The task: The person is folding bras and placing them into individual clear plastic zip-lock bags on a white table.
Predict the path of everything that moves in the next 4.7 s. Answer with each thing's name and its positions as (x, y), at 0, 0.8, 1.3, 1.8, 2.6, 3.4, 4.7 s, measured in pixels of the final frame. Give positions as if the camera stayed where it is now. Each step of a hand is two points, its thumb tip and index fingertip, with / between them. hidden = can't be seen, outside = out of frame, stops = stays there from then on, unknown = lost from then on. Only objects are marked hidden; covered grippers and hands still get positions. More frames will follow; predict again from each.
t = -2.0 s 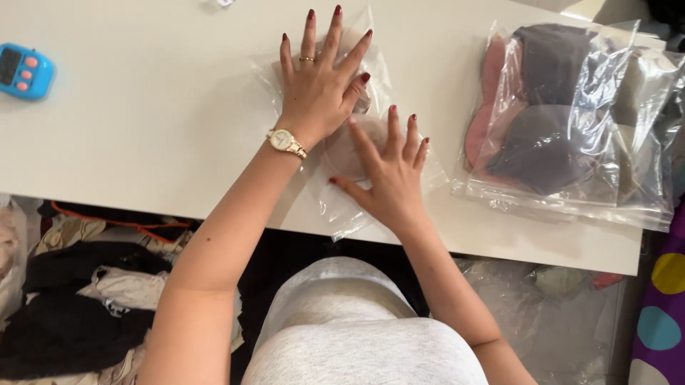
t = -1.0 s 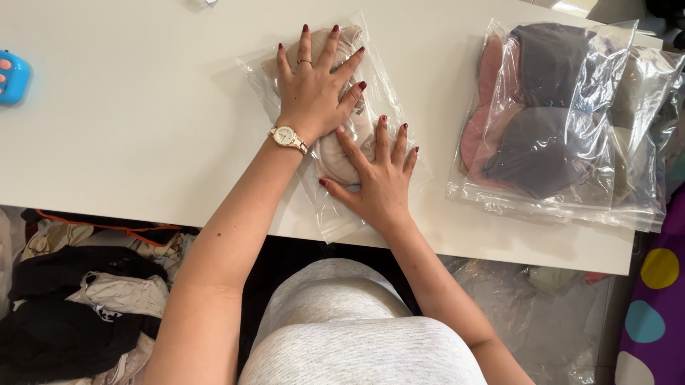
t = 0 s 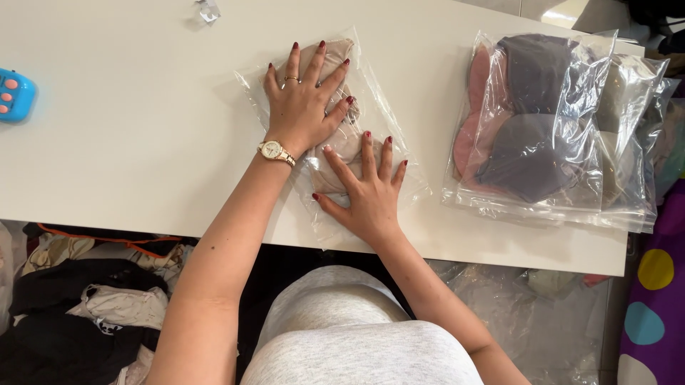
beige bra in clear zip bag: (333, 134) (327, 130) (406, 159) (596, 134) (585, 123) stops
clear zip-lock bag: hidden hidden hidden hidden hidden (486, 313) (365, 164)
short black thread: hidden hidden hidden (331, 190) (331, 190) (331, 190) (170, 171)
left hand: (346, 101)/(346, 65) (289, 187)/(248, 167) (387, 189)/(362, 127) (489, 182)/(505, 128) (388, 194)/(387, 166) (387, 193)/(390, 167) (215, 172)/(207, 153)
right hand: (317, 195)/(328, 150) (372, 166)/(408, 128) (458, 195)/(481, 149) (634, 166)/(670, 148) (641, 348)/(652, 348) (449, 300)/(454, 303) (338, 204)/(327, 214)

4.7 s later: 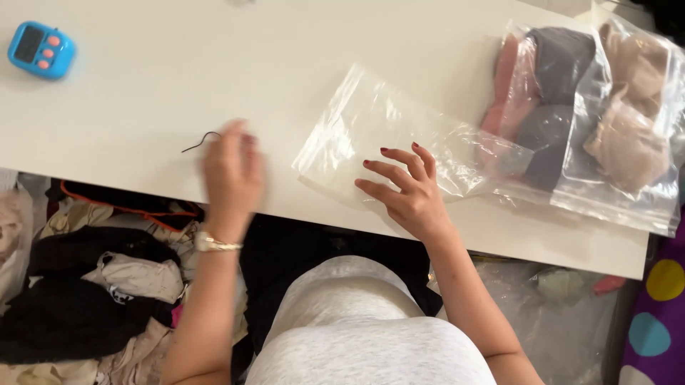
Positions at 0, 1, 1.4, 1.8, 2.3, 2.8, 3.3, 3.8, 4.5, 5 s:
clear zip-lock bag: (401, 139) (349, 81) (355, 82) (357, 81) (349, 87) (359, 82) (372, 86) (372, 91) (375, 89) (376, 86)
left hand: (251, 139)/(245, 121) (341, 181)/(324, 141) (318, 181)/(325, 157) (312, 191)/(320, 179) (340, 194)/(346, 174) (349, 193)/(340, 162) (355, 160)/(351, 147) (376, 162)/(369, 109) (391, 158)/(375, 97) (387, 150)/(373, 100)
right hand: (371, 178)/(359, 188) (391, 148)/(408, 118) (366, 165)/(363, 148) (348, 166)/(348, 156) (360, 160)/(354, 159) (383, 141)/(376, 139) (370, 169)/(360, 167) (389, 175)/(379, 177) (369, 197)/(363, 178) (363, 185)/(369, 144)

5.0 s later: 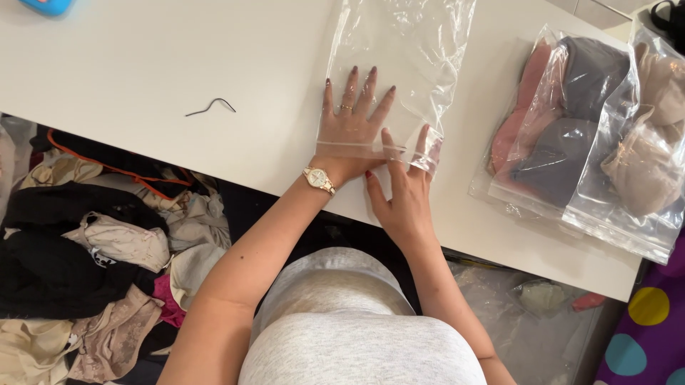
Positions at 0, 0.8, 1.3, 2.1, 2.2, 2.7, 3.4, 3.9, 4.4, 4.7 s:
clear zip-lock bag: (394, 75) (363, 73) (342, 91) (330, 88) stops
white lace bra with cream trim: (193, 273) (193, 273) (193, 273) (205, 279) (211, 273) (212, 271) (125, 247) (269, 221) (342, 185) (361, 187)
left hand: (400, 143)/(393, 89) (370, 227)/(390, 203) (240, 227)/(220, 209) (193, 250)/(172, 241) (200, 257)/(184, 248) (206, 254)/(200, 245) (106, 220)/(96, 203) (238, 274)/(195, 172) (243, 188)/(239, 180) (244, 159)/(251, 150)
right hand: (373, 175)/(385, 134) (374, 160)/(372, 134) (325, 225)/(324, 184) (337, 204)/(325, 206) (338, 204)/(324, 205) (338, 202)/(323, 205) (312, 215)/(294, 216) (314, 189)/(326, 174) (409, 191)/(414, 176) (447, 229)/(439, 207)

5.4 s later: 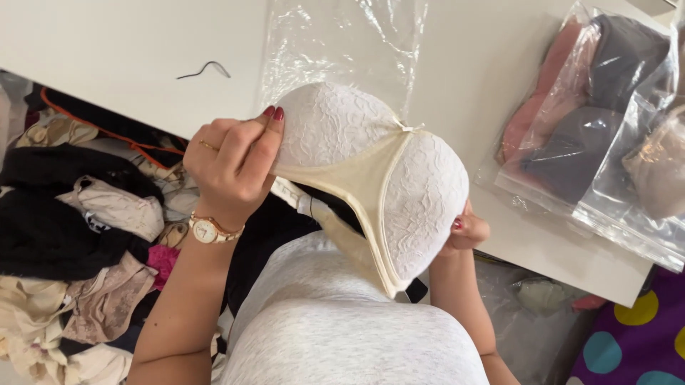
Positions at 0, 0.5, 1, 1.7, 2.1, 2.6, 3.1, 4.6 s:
clear zip-lock bag: (345, 48) (345, 48) (345, 48) (345, 48) (345, 48) (345, 48) (345, 48) (356, 37)
white lace bra with cream trim: (375, 171) (417, 203) (472, 183) (443, 117) (527, 127) (478, 119) (475, 118) (472, 121)
left hand: (277, 118)/(285, 121) (424, 235)/(421, 231) (398, 142)/(456, 136) (418, 34)/(442, 24) (505, 26)/(521, 14) (501, 54)/(471, 38) (467, 88)/(466, 27) (324, 134)/(336, 134)
right hand: (484, 229)/(438, 175) (534, 227)/(457, 192) (516, 205)/(521, 136) (448, 224)/(429, 164) (556, 224)/(552, 166) (490, 187)/(495, 177) (482, 194)/(518, 171) (337, 192)/(326, 169)

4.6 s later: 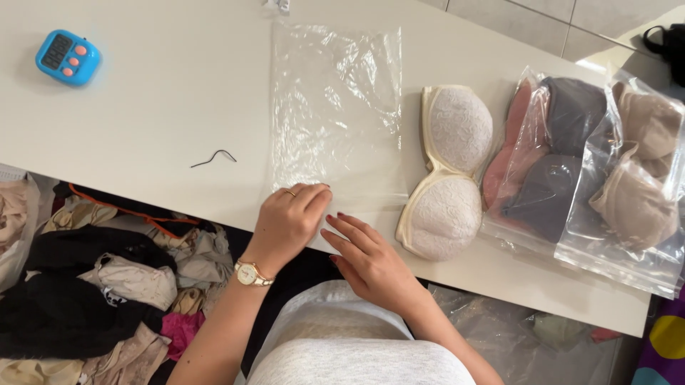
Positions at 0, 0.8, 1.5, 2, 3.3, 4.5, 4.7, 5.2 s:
clear zip-lock bag: (337, 118) (343, 130) (351, 82) (350, 84) (349, 108) (366, 80) (388, 77) (385, 83)
white lace bra with cream trim: (447, 173) (447, 173) (447, 173) (435, 166) (433, 159) (422, 192) (398, 200) (396, 186)
left hand: (317, 200)/(328, 199) (306, 206)/(314, 206) (303, 147)/(326, 114) (312, 122)/(327, 88) (310, 112)/(312, 117) (332, 113)/(358, 69) (347, 120)/(379, 80) (373, 129)/(399, 102)
right hand: (333, 255)/(321, 235) (336, 241)/(344, 209) (350, 254)/(347, 226) (452, 127)/(488, 103) (444, 123)/(486, 100) (433, 171)/(468, 140) (399, 182)/(436, 146) (410, 177)/(462, 144)

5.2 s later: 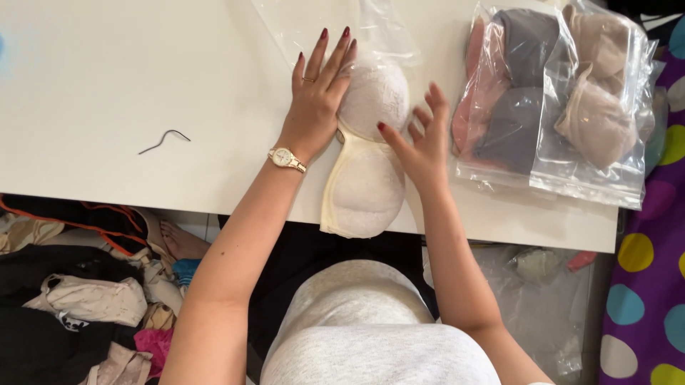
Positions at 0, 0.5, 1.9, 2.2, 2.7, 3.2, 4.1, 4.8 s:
clear zip-lock bag: (337, 27) (352, 30) (376, 43) (378, 45) (373, 43) (370, 41) (369, 46) (365, 55)
white lace bra with cream trim: (367, 144) (372, 158) (384, 92) (378, 73) (371, 36) (369, 34) (375, 32) (377, 46)
left hand: (333, 86)/(355, 48) (348, 111)/(375, 90) (364, 114)/(378, 96) (360, 117)/(379, 108) (356, 127)/(389, 115) (359, 119)/(370, 111) (350, 105)/(352, 108) (370, 120)/(371, 125)
right hand: (380, 129)/(427, 87) (391, 152)/(417, 117) (392, 146)/(413, 124) (387, 128)/(404, 105) (388, 95)/(409, 72) (371, 121)/(400, 76) (372, 149)/(374, 127) (398, 124)/(397, 129)

